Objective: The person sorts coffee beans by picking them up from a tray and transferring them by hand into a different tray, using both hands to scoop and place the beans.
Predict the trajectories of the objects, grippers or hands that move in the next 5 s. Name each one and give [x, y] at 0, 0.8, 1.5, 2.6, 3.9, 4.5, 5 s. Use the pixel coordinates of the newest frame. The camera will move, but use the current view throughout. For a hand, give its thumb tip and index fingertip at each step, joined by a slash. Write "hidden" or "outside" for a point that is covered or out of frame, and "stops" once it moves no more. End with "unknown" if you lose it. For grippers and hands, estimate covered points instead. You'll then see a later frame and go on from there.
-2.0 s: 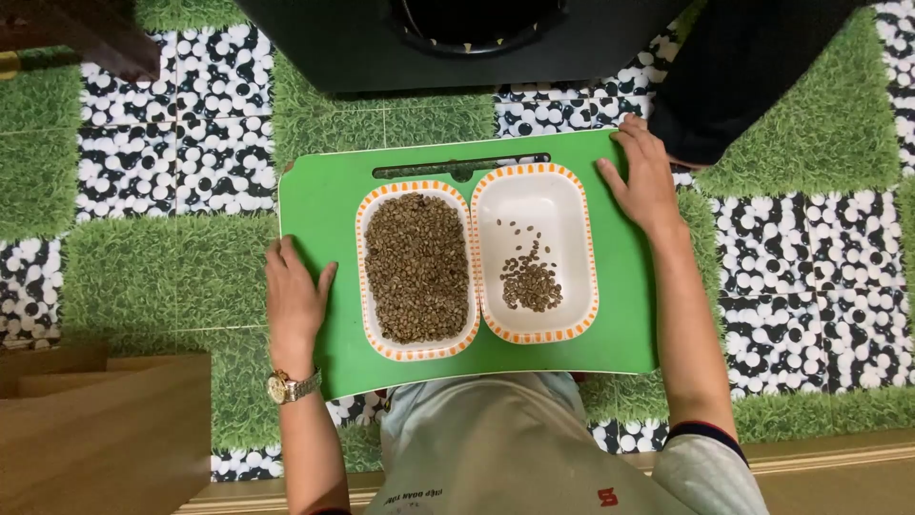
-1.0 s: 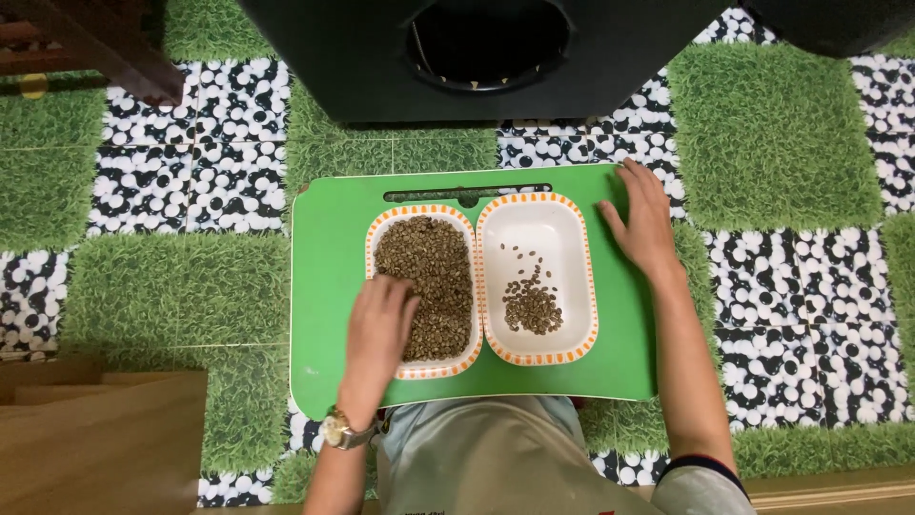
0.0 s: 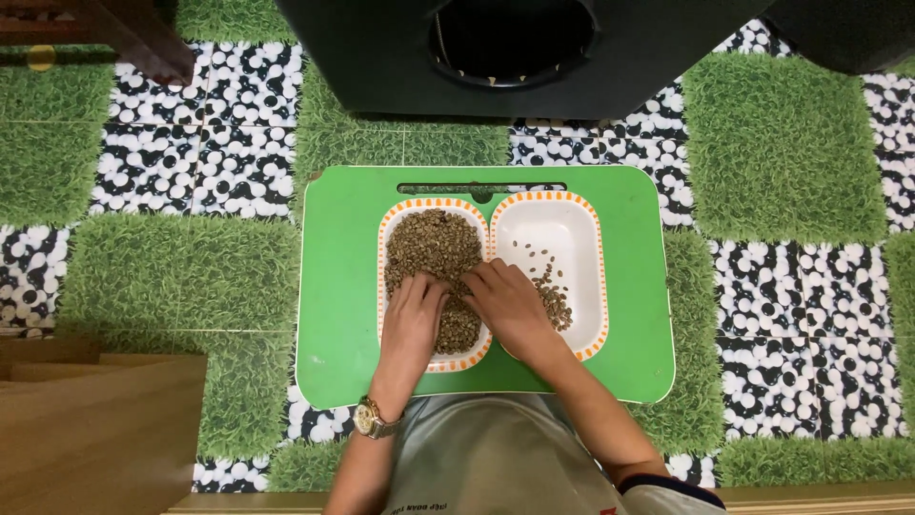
coffee bean: hidden [455, 289] [501, 294] [553, 303] hidden hidden hidden
coffee bean: hidden hidden hidden hidden [479, 317] [510, 321] [526, 313]
left hand: [447, 291]/[448, 290] [449, 296]/[444, 295] [483, 303]/[475, 300] [455, 321]/[437, 299] [477, 325]/[483, 316] [511, 322]/[505, 320] [490, 322]/[494, 311]
right hand: [464, 291]/[465, 276] [459, 291]/[460, 288] [503, 297]/[501, 293] [554, 309]/[556, 306] [505, 321]/[506, 318] [512, 321]/[508, 315] [527, 320]/[532, 313]

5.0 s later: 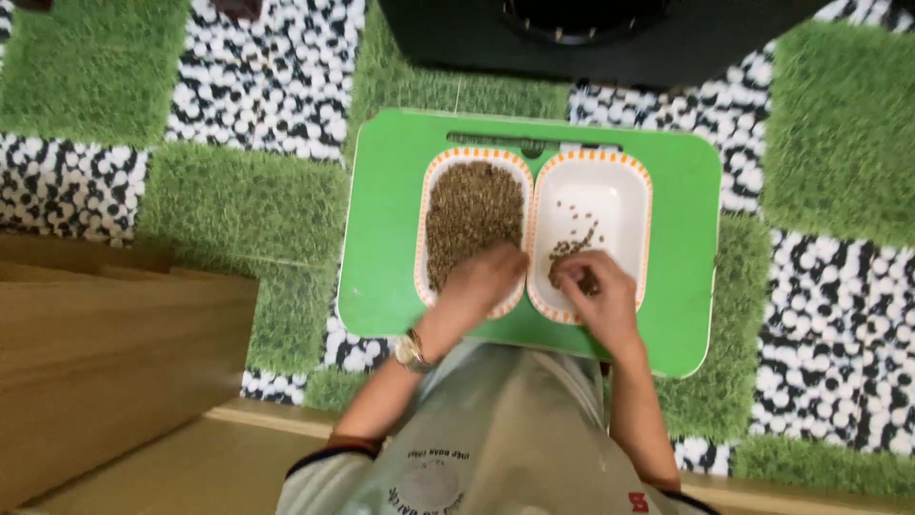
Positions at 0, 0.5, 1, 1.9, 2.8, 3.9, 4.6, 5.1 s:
coffee bean: hidden hidden hidden [446, 201] [554, 280] hidden hidden hidden
coffee bean: hidden hidden hidden hidden hidden hidden [465, 256] [564, 285]
left hand: [519, 273]/[525, 262] [429, 214]/[431, 200] [443, 218]/[435, 203] [441, 207]/[444, 200] [552, 282]/[550, 275] [453, 273]/[442, 258] [467, 257]/[463, 253] [548, 286]/[563, 280]
right hand: [558, 276]/[564, 269] [574, 274]/[581, 273] [568, 273]/[577, 274] [564, 274]/[569, 276] [556, 281]/[557, 283] [575, 282]/[578, 283] [568, 290]/[570, 290] [567, 288]/[567, 279]

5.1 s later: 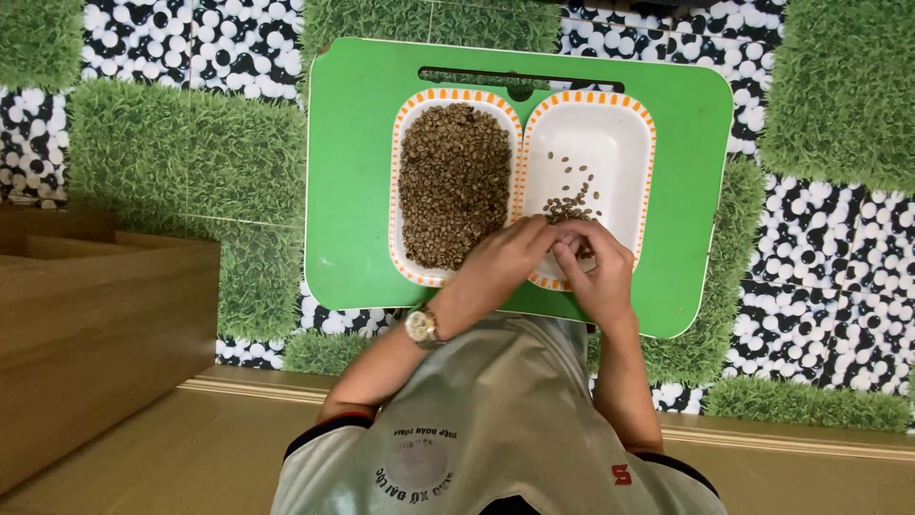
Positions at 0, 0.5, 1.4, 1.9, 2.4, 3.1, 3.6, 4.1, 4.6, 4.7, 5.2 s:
coffee bean: [556, 237] [582, 237] [587, 229] hidden hidden hidden hidden hidden hidden hidden hidden
coffee bean: hidden hidden hidden hidden hidden [470, 176] [567, 218] [587, 224] [597, 228] [597, 229] [585, 214]
left hand: [538, 240]/[554, 233] [550, 232]/[573, 226] [572, 250]/[584, 221] [485, 180]/[474, 165] [474, 176]/[465, 164] [467, 173]/[471, 170] [555, 216]/[569, 211] [584, 226]/[597, 208] [564, 229]/[600, 215] [565, 228]/[604, 216] [552, 235]/[585, 222]
right hand: [559, 240]/[559, 230] [578, 239]/[583, 227] [596, 229]/[596, 224] [595, 232]/[596, 232] [584, 236]/[583, 235] [583, 238]/[580, 236] [578, 233]/[587, 217] [586, 228]/[590, 223] [588, 231]/[600, 212] [589, 230]/[600, 214] [599, 228]/[606, 222]

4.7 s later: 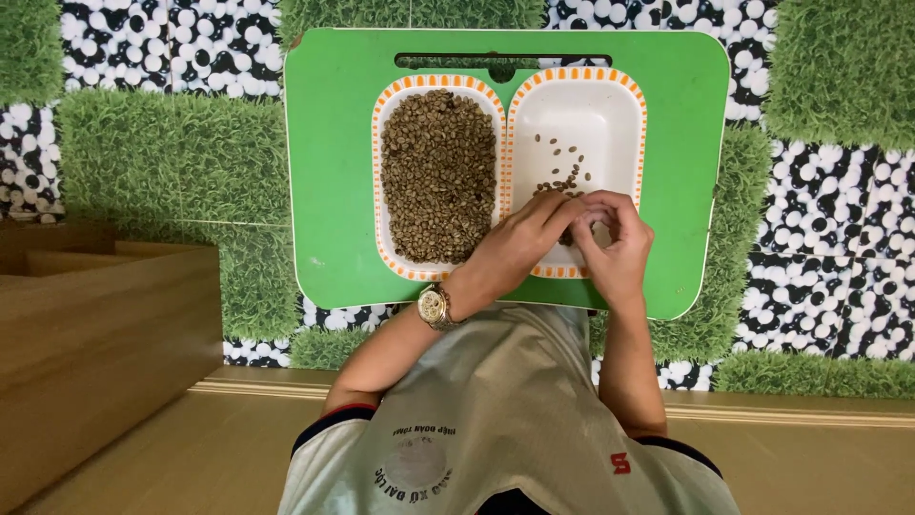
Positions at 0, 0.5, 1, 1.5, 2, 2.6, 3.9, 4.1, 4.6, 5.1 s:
coffee bean: [582, 215] [569, 200] hidden hidden hidden hidden hidden hidden hidden hidden
coffee bean: hidden hidden hidden hidden [423, 185] [559, 210] hidden hidden hidden hidden
left hand: [548, 216]/[586, 202] [537, 223]/[569, 208] [407, 192]/[399, 175] [412, 189]/[406, 173] [423, 189]/[423, 180] [527, 210]/[557, 203] [512, 212]/[527, 204] [452, 188]/[439, 178] [440, 179]/[432, 177] [437, 177]/[434, 180]
right hand: [576, 216]/[586, 198] [585, 213]/[592, 206] [581, 218]/[586, 211] [573, 221]/[576, 215] [568, 223]/[572, 217] [560, 220]/[566, 208] [560, 222]/[566, 215] [557, 225]/[561, 218] [553, 228]/[556, 221] [550, 229]/[555, 222]

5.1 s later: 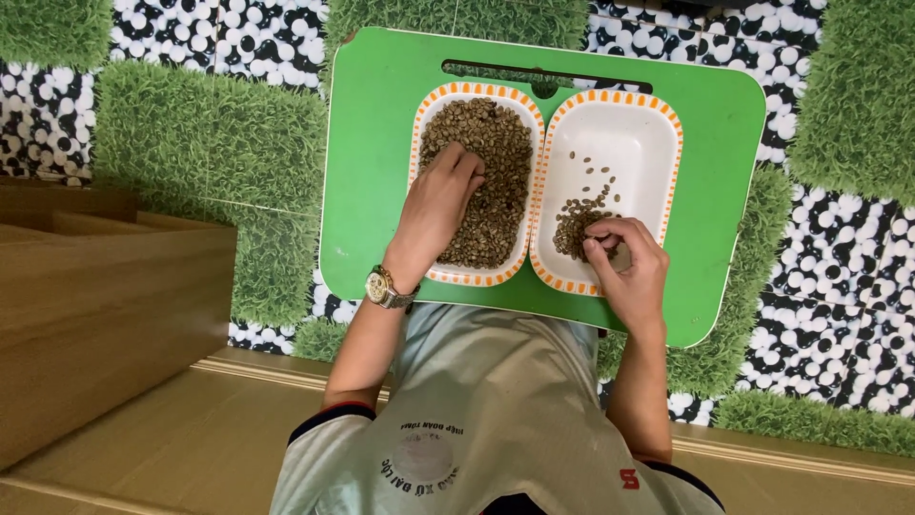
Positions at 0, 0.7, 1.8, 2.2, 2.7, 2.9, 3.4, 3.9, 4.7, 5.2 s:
coffee bean: [482, 176] [594, 239] hidden hidden hidden hidden hidden hidden hidden hidden
coffee bean: hidden hidden hidden [490, 171] [591, 238] [595, 239] [605, 241] hidden hidden hidden
coffee bean: hidden hidden hidden hidden hidden hidden hidden hidden [482, 163] [550, 195]
left hand: [483, 172]/[479, 174] [568, 235]/[590, 234] [494, 173]/[488, 161] [492, 170]/[490, 164] [568, 233]/[584, 238] [566, 233]/[587, 235] [586, 243]/[582, 233] [525, 243]/[530, 236] [454, 192]/[446, 180] [451, 189]/[448, 186]
right hand: [587, 237]/[592, 230] [577, 241]/[581, 241] [595, 236]/[597, 229] [594, 236]/[596, 231] [585, 239]/[581, 236] [589, 240]/[587, 242] [606, 242]/[612, 236] [517, 177]/[510, 161] [491, 162]/[494, 167] [554, 200]/[549, 195]

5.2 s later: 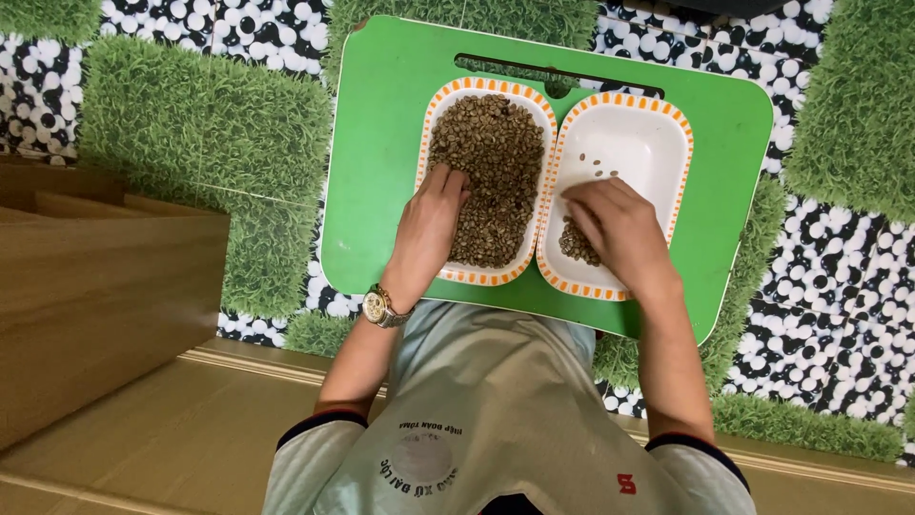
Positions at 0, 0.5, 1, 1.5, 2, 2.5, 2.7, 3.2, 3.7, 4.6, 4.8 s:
coffee bean: [566, 199] [602, 232] hidden hidden hidden hidden hidden hidden hidden hidden hidden
coffee bean: hidden [483, 198] [630, 249] hidden hidden hidden hidden hidden hidden hidden hidden
coffee bean: hidden hidden hidden hidden hidden hidden hidden hidden [501, 230] [616, 239] [623, 237]
coffee bean: hidden hidden hidden hidden hidden hidden hidden hidden [477, 216] [580, 251] [609, 261]
left hand: [467, 189]/[463, 186] [475, 196]/[478, 193] [612, 247]/[624, 251] [513, 225]/[512, 219] [484, 213]/[479, 210] [483, 211]/[476, 206] [487, 215]/[480, 209] [492, 224]/[489, 220] [480, 216]/[474, 213] [580, 251]/[572, 249] [611, 265]/[594, 260]
right hand: [570, 204]/[566, 198] [607, 234]/[606, 231] [640, 229]/[640, 229] [577, 234]/[580, 226] [535, 244]/[533, 244] [535, 239]/[528, 238] [534, 237]/[532, 239] [514, 231]/[522, 231] [503, 225]/[512, 225] [621, 238]/[629, 241] [630, 236]/[636, 241]

